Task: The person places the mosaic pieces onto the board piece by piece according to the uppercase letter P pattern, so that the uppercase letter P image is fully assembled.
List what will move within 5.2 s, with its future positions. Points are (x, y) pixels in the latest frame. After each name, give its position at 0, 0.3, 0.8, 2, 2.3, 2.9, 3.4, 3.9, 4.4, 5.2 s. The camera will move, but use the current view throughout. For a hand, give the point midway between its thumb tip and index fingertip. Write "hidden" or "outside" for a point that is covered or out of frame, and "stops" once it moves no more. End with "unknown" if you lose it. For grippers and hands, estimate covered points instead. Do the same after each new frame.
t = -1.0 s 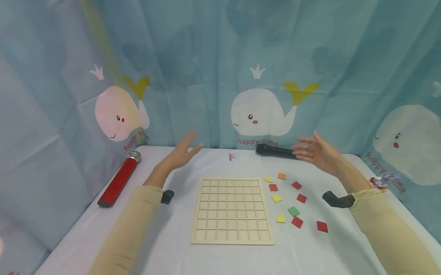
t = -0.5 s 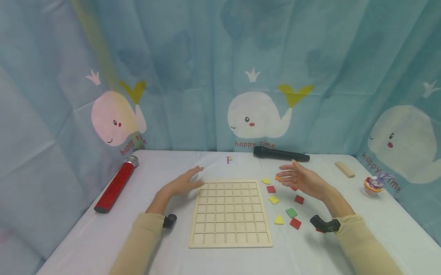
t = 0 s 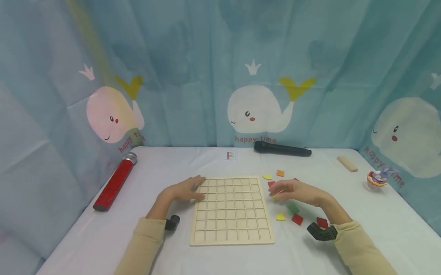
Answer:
yellow quarter-circle mosaic tile: (280, 218) (280, 218) (280, 218) (273, 193) (270, 192) (260, 182) (251, 182) (243, 183) (237, 187) (239, 187)
right hand: (270, 197) (271, 212) (274, 217) (270, 196) (266, 195) (254, 183) (247, 183) (239, 184) (234, 188) (236, 188)

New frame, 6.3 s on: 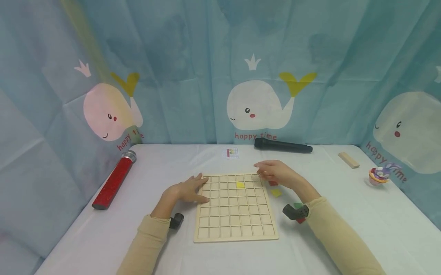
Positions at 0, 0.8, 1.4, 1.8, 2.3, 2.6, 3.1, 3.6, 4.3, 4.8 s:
orange square mosaic tile: (281, 170) (281, 170) (281, 170) (281, 170) (281, 170) (280, 170) (281, 169) (277, 165) (264, 167) (252, 169)
right hand: (253, 169) (265, 174) (277, 165) (280, 165) (277, 168) (276, 169) (276, 170) (275, 165) (263, 166) (251, 169)

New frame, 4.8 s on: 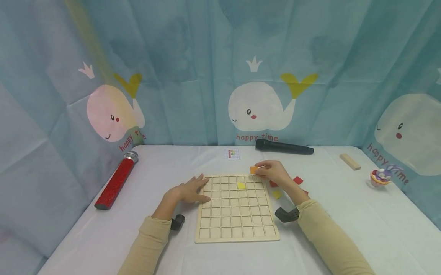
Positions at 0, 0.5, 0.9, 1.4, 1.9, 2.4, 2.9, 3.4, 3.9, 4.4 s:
orange square mosaic tile: (254, 170) (243, 174) (239, 178) (237, 182) (235, 185) stops
right hand: (252, 170) (241, 174) (237, 178) (235, 182) (232, 184) (233, 182) (232, 182) (232, 182) (234, 176) (249, 161)

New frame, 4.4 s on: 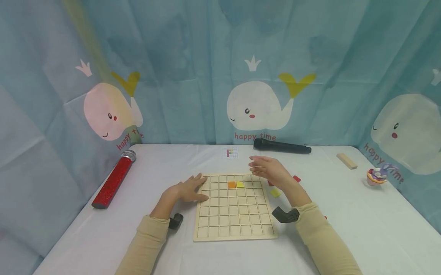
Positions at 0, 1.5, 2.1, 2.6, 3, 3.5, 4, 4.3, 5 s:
yellow square mosaic tile: (276, 192) (276, 192) (276, 192) (278, 191) (273, 185) (261, 184) (249, 188) (244, 190) (241, 192)
right hand: (248, 160) (266, 187) (269, 195) (272, 194) (269, 186) (258, 184) (246, 189) (241, 190) (239, 190)

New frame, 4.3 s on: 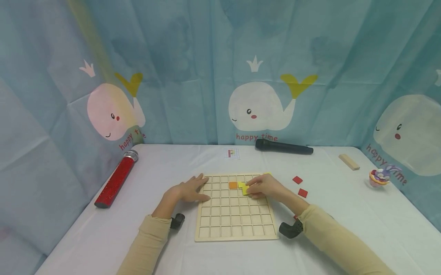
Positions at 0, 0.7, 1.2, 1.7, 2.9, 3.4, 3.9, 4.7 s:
right hand: (242, 190) (241, 190) (242, 186) (254, 177) (270, 170) (265, 173) stops

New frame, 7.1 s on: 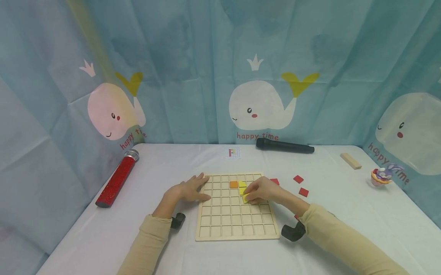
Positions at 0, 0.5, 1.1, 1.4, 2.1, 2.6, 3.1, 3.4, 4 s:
right hand: (241, 199) (242, 199) (241, 196) (243, 194) (265, 181) (276, 184) (286, 196) (290, 201) (293, 207)

